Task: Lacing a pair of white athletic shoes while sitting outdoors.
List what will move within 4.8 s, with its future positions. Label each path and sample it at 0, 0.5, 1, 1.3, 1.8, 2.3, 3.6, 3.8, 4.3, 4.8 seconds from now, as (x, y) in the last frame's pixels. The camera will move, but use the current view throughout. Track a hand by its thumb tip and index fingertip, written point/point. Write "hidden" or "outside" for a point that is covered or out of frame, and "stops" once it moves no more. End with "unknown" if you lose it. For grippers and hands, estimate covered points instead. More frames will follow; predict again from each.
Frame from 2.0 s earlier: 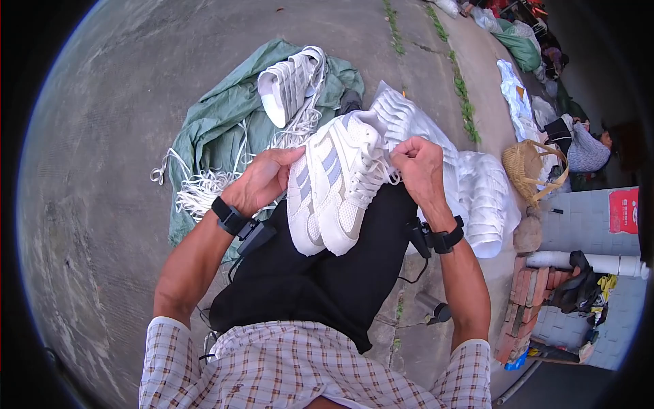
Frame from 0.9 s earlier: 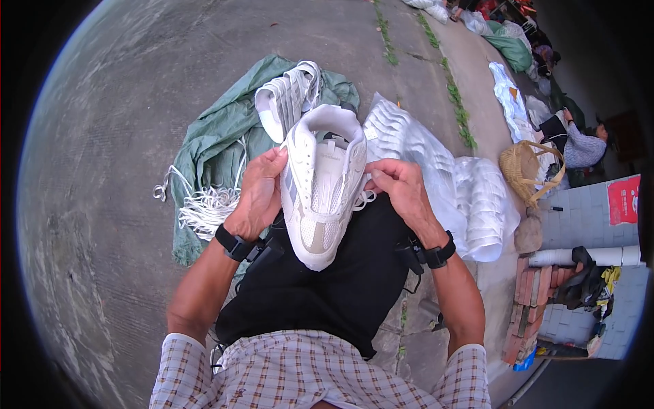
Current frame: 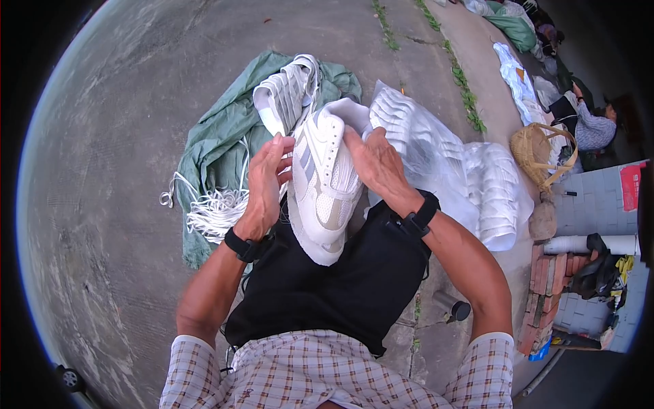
white sneaker upper with open eyelets: (327, 176) (325, 190) (327, 193) (325, 188) (327, 187) (323, 180) stops
flat white shoelace: hidden hidden hidden hidden hidden hidden (252, 147) (273, 147) (374, 159) (450, 184)
left hand: (279, 139)/(293, 143) (330, 207)/(314, 134) (340, 225)/(318, 138) (345, 223)/(312, 139) (338, 223)/(306, 142) (242, 207)/(244, 206) (245, 140)/(254, 172) (212, 10)/(237, 88) unknown
right hand: (346, 130)/(373, 143) (333, 201)/(369, 155) (337, 180)/(342, 154) (327, 171)/(336, 155) (324, 165)/(332, 156) (384, 191)/(388, 172) (342, 189)/(343, 132) (284, 218)/(267, 204) (556, 244)/(542, 254) (602, 270)/(595, 277)

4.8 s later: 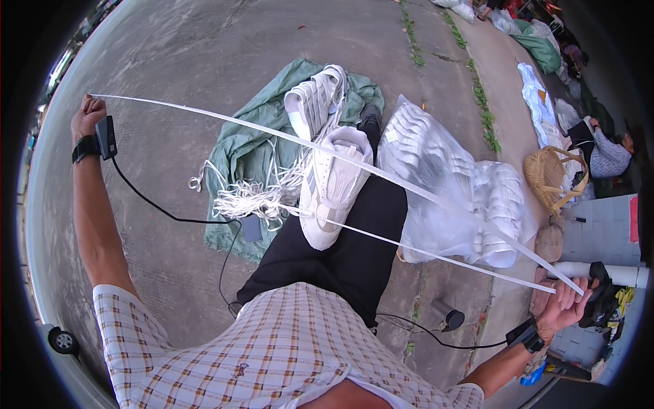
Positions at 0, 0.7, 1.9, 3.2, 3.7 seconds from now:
flat white shoelace: (409, 186) (400, 257) (340, 216) (330, 201) (332, 199)
left hand: (86, 97)/(84, 100) (315, 184)/(309, 208) (335, 208)/(327, 221) (320, 201)/(315, 205) (323, 203)/(323, 192)
right hand: (590, 290)/(581, 296) (495, 221)/(497, 206) (344, 221)/(347, 219) (344, 204)/(348, 202) (348, 208)/(350, 205)

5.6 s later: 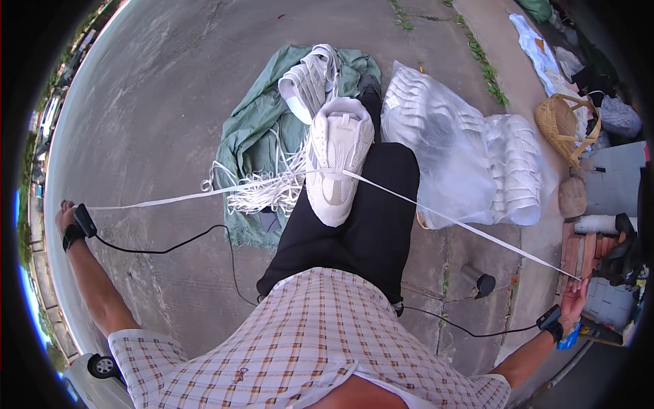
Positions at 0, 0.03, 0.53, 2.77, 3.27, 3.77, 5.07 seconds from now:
flat white shoelace: (332, 171) (333, 170) (350, 173) (369, 162) (367, 157) (338, 172) (325, 177)
left hand: (69, 207)/(68, 205) (76, 201)/(75, 199) (303, 151)/(318, 164) (334, 194)/(345, 173) (355, 170)/(356, 153) (263, 167)/(279, 162) (161, 224)/(164, 222)
right hand: (585, 276)/(583, 273) (584, 277)/(582, 273) (387, 211)/(385, 193) unknown

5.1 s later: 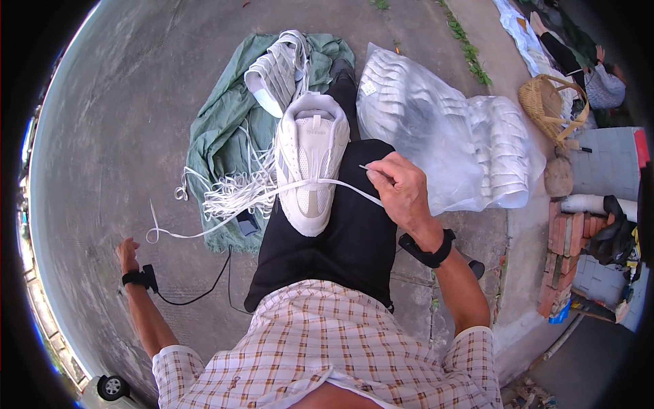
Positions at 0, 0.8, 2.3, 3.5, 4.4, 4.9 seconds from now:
white sneaker upper with open eyelets: (311, 162) (321, 156) (320, 159) (325, 160) (318, 166) (317, 171)
flat white shoelace: (309, 182) (336, 186) (314, 186) (344, 194) hidden hidden
left hand: (147, 231)/(150, 228) (324, 188)/(327, 181) (321, 191)/(315, 168) (324, 190)/(321, 183) (331, 181)/(327, 179) (331, 181)/(329, 174)
right hand: (381, 173)/(383, 170) (344, 189)/(352, 195) (329, 188)/(332, 182) (322, 137)/(327, 138) unknown

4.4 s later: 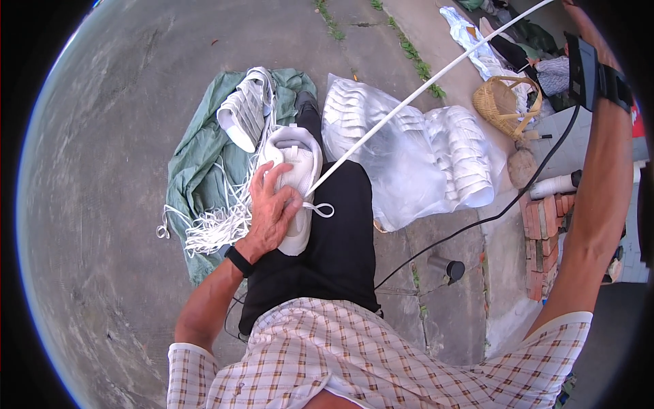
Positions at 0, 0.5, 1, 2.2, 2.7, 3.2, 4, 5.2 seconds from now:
white sneaker upper with open eyelets: (291, 184) (292, 190) (288, 196) (305, 179) (305, 179) (305, 179) (295, 181) (289, 184)
flat white shoelace: hidden hidden hidden (274, 204) (290, 202) (284, 201) (291, 200) (286, 200)
left hand: (300, 202)/(295, 200) (300, 202)/(296, 196) (293, 204)/(291, 189) (153, 256)/(158, 250) (138, 250)/(143, 243) (129, 251)/(134, 243) (206, 193)/(213, 195) (275, 208)/(284, 192)

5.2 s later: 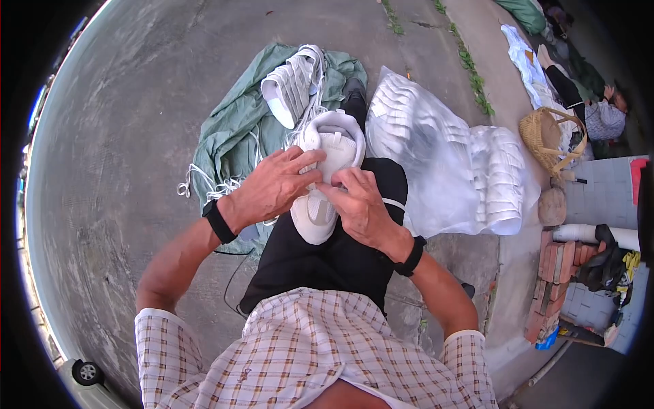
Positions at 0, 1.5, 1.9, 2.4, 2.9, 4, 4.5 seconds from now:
flat white shoelace: (317, 187) (343, 187) (335, 192) (345, 194) (343, 186) (319, 190) (312, 187)
left hand: (305, 193)/(317, 178) (311, 193)/(315, 185) (301, 195)/(313, 185) (331, 194)/(333, 186) (336, 176)/(335, 169) (108, 182)/(113, 177) (89, 220)/(90, 215)
right hand: (340, 201)/(323, 185) (617, 186)/(616, 186) (614, 217)/(615, 213) (613, 188)/(612, 186) (605, 215)/(603, 211) (541, 200)/(541, 194) (380, 164)/(379, 163)

